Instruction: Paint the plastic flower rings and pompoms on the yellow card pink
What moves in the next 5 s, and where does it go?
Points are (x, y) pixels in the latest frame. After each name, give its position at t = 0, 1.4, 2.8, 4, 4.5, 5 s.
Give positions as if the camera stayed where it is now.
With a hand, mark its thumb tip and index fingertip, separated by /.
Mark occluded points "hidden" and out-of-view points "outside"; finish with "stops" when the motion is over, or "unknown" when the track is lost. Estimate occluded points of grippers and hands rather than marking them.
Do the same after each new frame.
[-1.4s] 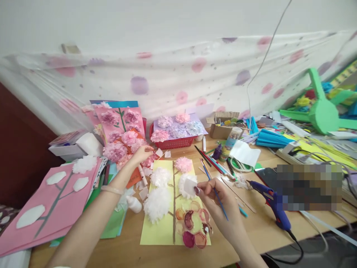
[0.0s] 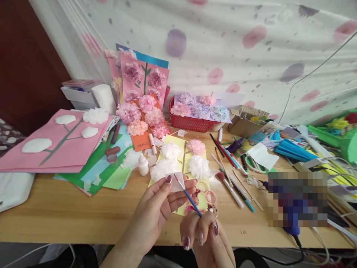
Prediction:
thin blue paintbrush: (191, 199) (169, 234) (182, 236) (178, 235) (180, 230) (180, 228)
small piece of white tissue: (176, 182) (143, 203) (148, 205) (152, 206) (157, 200) (152, 200)
left hand: (177, 178)/(183, 177) (147, 208)/(142, 208) (150, 202)/(150, 188) (153, 201)/(148, 180) (158, 197)/(159, 200) (158, 201)/(156, 200)
right hand: (212, 228)/(199, 245) (189, 251)/(184, 256) (193, 257)/(193, 258) (191, 247)/(183, 266) (190, 241)/(182, 259) (190, 242)/(184, 239)

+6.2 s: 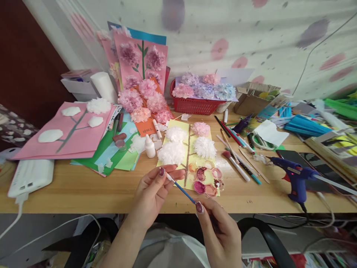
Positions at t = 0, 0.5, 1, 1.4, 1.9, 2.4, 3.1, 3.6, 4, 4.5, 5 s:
thin blue paintbrush: (189, 197) (190, 209) (188, 209) (190, 205) (188, 203) (178, 206) (256, 190) (264, 195) (273, 190) (261, 192) (253, 190)
small piece of white tissue: (167, 175) (167, 181) (153, 174) (164, 180) (168, 181) (157, 181) (146, 174) (146, 165) stops
left hand: (167, 170)/(170, 168) (171, 181)/(171, 185) (153, 172)/(153, 171) (167, 182)/(164, 177) (163, 179)/(164, 173) (157, 177)/(145, 158) (147, 171)/(138, 171) (146, 163)/(145, 163) (199, 189)/(193, 175) (215, 196)/(207, 156) (212, 193)/(206, 159)
right hand: (199, 206)/(192, 207) (201, 217)/(189, 221) (200, 220)/(191, 228) (200, 215)/(190, 221) (195, 213)/(187, 216) (189, 219)/(184, 222) (254, 185)/(246, 179) (289, 194)/(260, 210) (286, 174)/(259, 195) (240, 169)/(234, 192) (230, 168)/(230, 191)

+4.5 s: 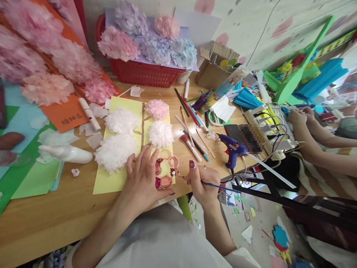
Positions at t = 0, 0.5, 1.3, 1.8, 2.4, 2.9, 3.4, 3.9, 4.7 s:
thin blue paintbrush: (205, 183) (200, 180) (198, 177) (197, 176) (195, 178) (198, 172) (200, 176) (196, 172) (198, 176)
right hand: (190, 163)/(184, 183) (182, 162)/(182, 180) (183, 158)/(179, 178) (182, 159)/(180, 179) (182, 160)/(180, 180) (182, 156)/(183, 177) (184, 158)/(186, 181) (181, 156)/(182, 179) (181, 158)/(180, 180)

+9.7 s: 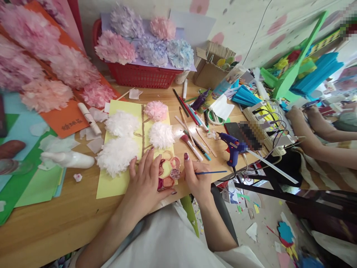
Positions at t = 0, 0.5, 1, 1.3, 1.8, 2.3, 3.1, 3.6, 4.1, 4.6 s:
thin blue paintbrush: (201, 173) (200, 176) (197, 177) (200, 181) (198, 179) (199, 176) (202, 180) (204, 177) stops
right hand: (185, 156)/(186, 180) (183, 158)/(187, 182) (184, 159)/(189, 182) (187, 160)/(188, 182) (184, 160)/(182, 181) (185, 158)/(184, 179) (190, 162)/(181, 185) (191, 159)/(183, 179) (187, 157)/(180, 180) (189, 156)/(181, 182)

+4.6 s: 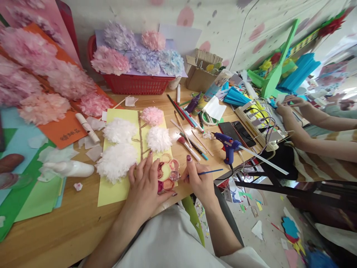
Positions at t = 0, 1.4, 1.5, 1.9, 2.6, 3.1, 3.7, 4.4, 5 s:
thin blue paintbrush: (201, 173) (199, 173) (201, 174) (201, 175) (201, 173) (197, 169) (201, 167) (198, 181) (193, 174)
right hand: (186, 157)/(181, 182) (186, 157)/(180, 180) (188, 157)/(182, 178) (188, 156)/(180, 178) (188, 156)/(182, 178) (182, 154)/(181, 178) (185, 154)/(186, 177) (182, 166)/(185, 186) (178, 159)/(181, 181)

